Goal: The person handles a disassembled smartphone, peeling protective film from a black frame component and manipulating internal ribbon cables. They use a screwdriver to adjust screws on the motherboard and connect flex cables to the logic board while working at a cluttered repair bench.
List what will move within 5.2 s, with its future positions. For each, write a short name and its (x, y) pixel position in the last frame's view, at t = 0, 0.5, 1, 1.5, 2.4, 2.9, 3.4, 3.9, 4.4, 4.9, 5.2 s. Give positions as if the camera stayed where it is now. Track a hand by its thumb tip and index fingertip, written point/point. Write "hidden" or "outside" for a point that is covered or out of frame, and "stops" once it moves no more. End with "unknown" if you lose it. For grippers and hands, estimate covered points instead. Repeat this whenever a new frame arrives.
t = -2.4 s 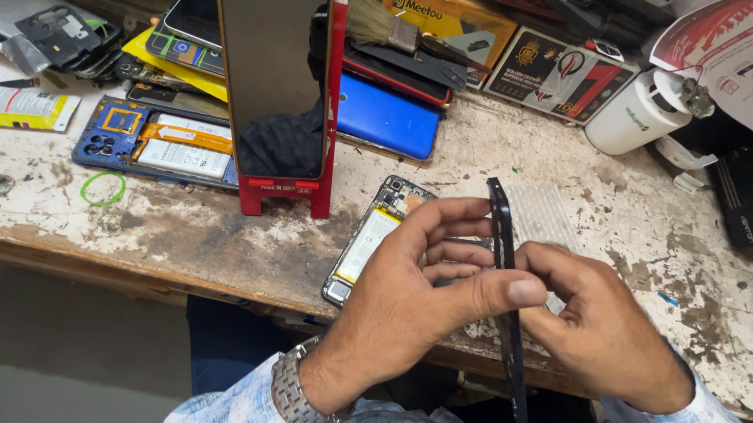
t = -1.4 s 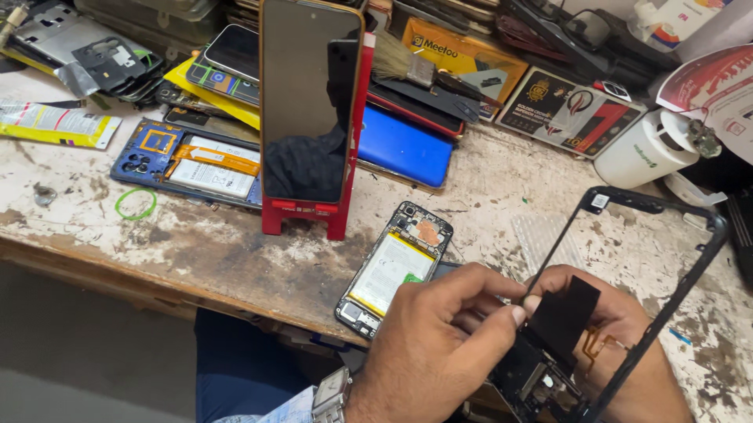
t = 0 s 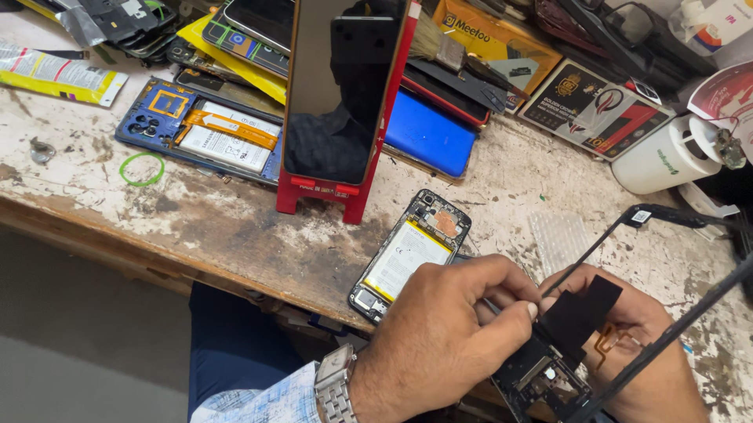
black plastic phone frame: (606, 335) (608, 337) (614, 342) (604, 348) (614, 351) (671, 277) (572, 228) (556, 227) stops
opened phone with copper-covered motherboard: (411, 257) (411, 257) (411, 257) (411, 257) (411, 257) (411, 257) (457, 246) (456, 233) (495, 264) (496, 294) (503, 293)
white battery with yellow edges and green sticker: (407, 263) (407, 263) (407, 263) (407, 263) (407, 263) (407, 263) (462, 258) (455, 246) (495, 279) (508, 314) (514, 312)
left hand: (531, 313)/(531, 299) (529, 318)/(532, 309) (530, 324)/(534, 318) (519, 326)/(523, 321) (523, 330)/(524, 325) (520, 277)/(490, 240) (473, 297)/(446, 216) (460, 285)/(444, 204) (520, 334)/(465, 217) (511, 308)/(520, 267) (520, 314)/(525, 275)
right hand: (549, 324)/(560, 304) (553, 325)/(564, 308) (562, 338)/(571, 305) (574, 332)/(565, 304) (572, 317)/(566, 303) (656, 262)/(650, 236) (601, 244)/(601, 226) (571, 313)/(563, 298) (525, 293)/(516, 280) (545, 290)/(552, 271) (555, 285)/(562, 268)

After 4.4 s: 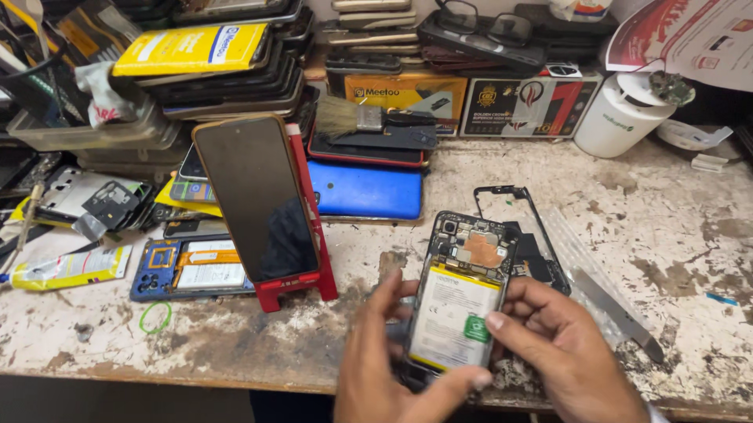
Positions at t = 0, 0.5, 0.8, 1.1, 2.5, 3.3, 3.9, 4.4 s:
opened phone with copper-covered motherboard: (459, 302) (456, 334) (460, 332) (462, 337) (403, 314) (398, 309) (374, 311) (385, 326)
white battery with yellow edges and green sticker: (454, 320) (462, 354) (462, 352) (462, 356) (427, 354) (390, 380) (432, 341) (467, 310)
left hand: (472, 371)/(395, 279) (454, 349)/(461, 305) (459, 354)/(465, 312) (452, 356)/(461, 317) (327, 321)/(426, 268) (314, 316)/(412, 258) (296, 364)/(380, 257) (299, 302)/(410, 288)
right hand: (493, 321)/(486, 309) (493, 318)/(495, 297) (491, 313)/(493, 295) (494, 312)/(499, 298) (442, 411)/(448, 385) outside/(411, 391) (448, 361)/(447, 347) (469, 318)/(470, 263)

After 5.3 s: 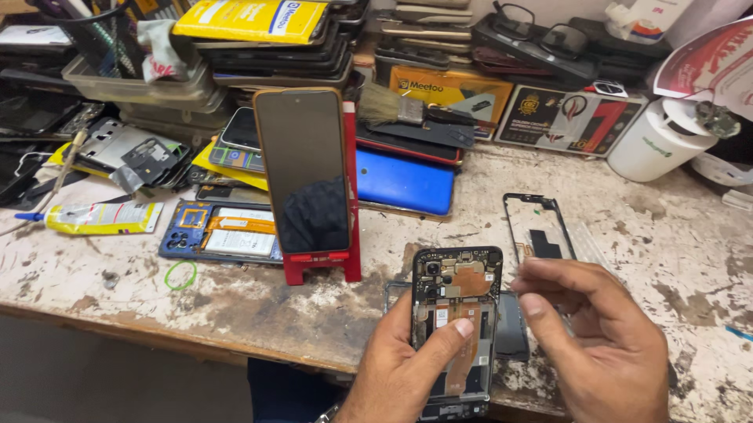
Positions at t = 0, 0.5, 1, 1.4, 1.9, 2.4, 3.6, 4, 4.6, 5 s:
opened phone with copper-covered motherboard: (455, 333) (467, 336) (463, 340) (464, 341) (464, 344) (468, 345) (464, 348) (468, 348) (481, 356) (483, 357)
left hand: (463, 326)/(465, 291) (472, 329)/(475, 294) (469, 332)/(471, 296) (467, 332)/(473, 302) (472, 338)/(472, 296) (475, 339)/(476, 296) (472, 337)/(471, 294) (475, 341)/(481, 301) (490, 362)/(483, 324) (493, 362)/(487, 325)
right hand: (531, 306)/(532, 272) (525, 305)/(533, 263) (515, 310)/(522, 266) (514, 310)/(516, 270) (518, 311)/(519, 275) (522, 311)/(530, 278) (533, 313)/(529, 282) (511, 343)/(512, 319) (484, 344)/(493, 323) (487, 348)/(498, 330)

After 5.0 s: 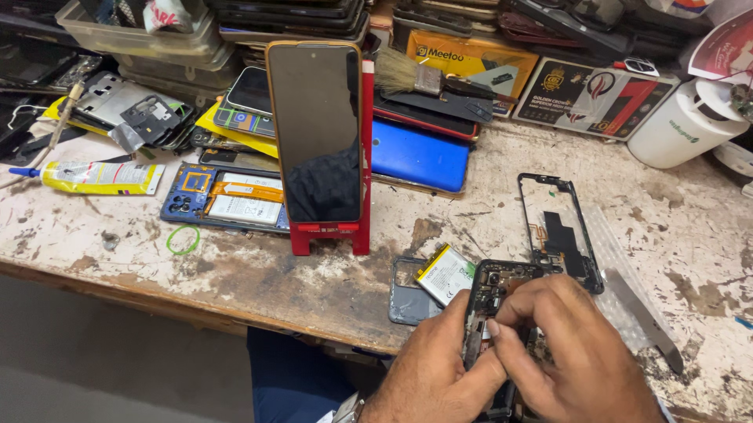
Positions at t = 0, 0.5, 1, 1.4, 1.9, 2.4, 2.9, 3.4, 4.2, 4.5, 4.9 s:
opened phone with copper-covered motherboard: (494, 341) (491, 336) (491, 336) (506, 316) (511, 306) (517, 304) (498, 310) (499, 312) (469, 318) (476, 322) (490, 331)
thin flat metal pry blade: (642, 317) (642, 317) (642, 317) (642, 317) (642, 317) (642, 317) (642, 317) (642, 317) (642, 317) (665, 292) (689, 275)
left hand: (507, 346)/(500, 308) (499, 346)/(501, 302) (498, 344)/(499, 299) (513, 319)/(515, 267) (521, 309)/(521, 266) (524, 312)/(525, 274) (504, 292)/(509, 260) (510, 301)/(511, 269) (482, 305)/(481, 271) (488, 310)/(487, 275) (501, 320)/(503, 286)
right hand: (498, 332)/(511, 314) (520, 321)/(529, 302) (513, 320)/(526, 307) (534, 299)/(547, 283) (539, 288)/(557, 275) (545, 293)/(571, 280) (525, 319)/(546, 307) (577, 314)/(593, 295) (625, 316)/(632, 308) (621, 295)/(639, 285) (664, 301)/(666, 283)

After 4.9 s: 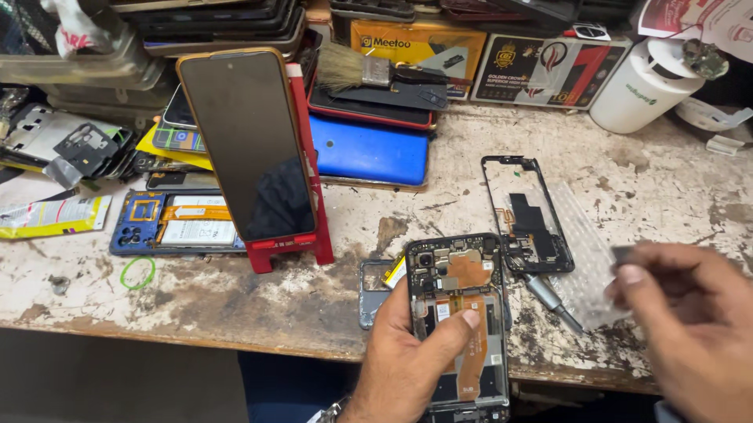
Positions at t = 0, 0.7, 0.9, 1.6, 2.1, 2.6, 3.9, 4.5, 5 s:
opened phone with copper-covered motherboard: (460, 329) (472, 331) (473, 328) (481, 330) (479, 336) (476, 338) (494, 352) (495, 340) (493, 338)
thin flat metal pry blade: (629, 261) hidden hidden (574, 275) (568, 278) (562, 296) hidden hidden hidden
left hand: (469, 316)/(470, 281) (484, 324)/(484, 281) (485, 322)/(486, 277) (485, 333)/(477, 282) (486, 339)/(477, 288) (479, 332)/(472, 286) (498, 358)/(495, 298) (498, 354)/(491, 284) (499, 354)/(489, 284)
right hand: (631, 275)/(631, 257) (529, 279)/(534, 274) (530, 277)/(535, 272) (524, 278)/(526, 275) (529, 277)/(523, 274) (551, 293)/(548, 268) (529, 306)/(559, 291) (525, 303)/(569, 306) (527, 300)/(584, 290)

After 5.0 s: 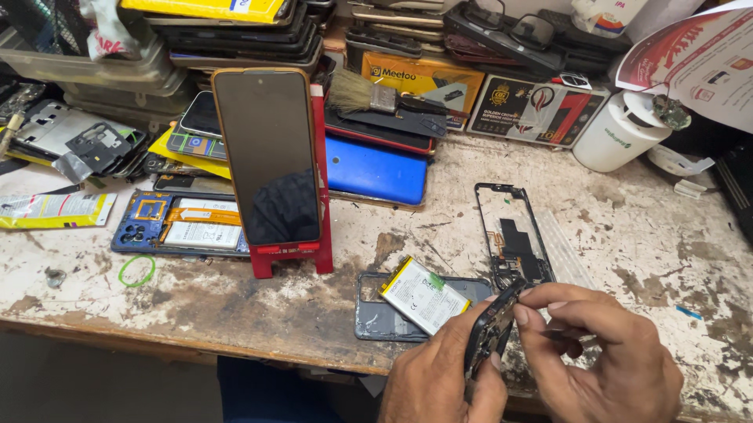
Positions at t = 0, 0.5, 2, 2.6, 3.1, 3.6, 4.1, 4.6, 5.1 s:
opened phone with copper-covered motherboard: (486, 349) (506, 334) (519, 330) (509, 329) (509, 330) (501, 333) (486, 348) (469, 335) (461, 337)
thin flat metal pry blade: (562, 334) (584, 323) (608, 320) (602, 330) (600, 326) (595, 337) (590, 312) (591, 315) (571, 298)
left hand: (490, 365)/(484, 297) (485, 367)/(506, 294) (487, 358)/(512, 293) (482, 363)/(511, 294) (477, 365)/(508, 295) (483, 362)/(507, 292) (487, 347)/(495, 287) (474, 329)/(475, 276) (468, 327)/(465, 268)
right hand: (519, 313)/(572, 305) (546, 320)/(602, 299) (547, 314)/(621, 297) (543, 314)/(619, 308) (544, 317)/(604, 306) (535, 304)/(570, 288) (546, 302)/(553, 297) (569, 312)/(565, 307) (557, 313)/(555, 278)

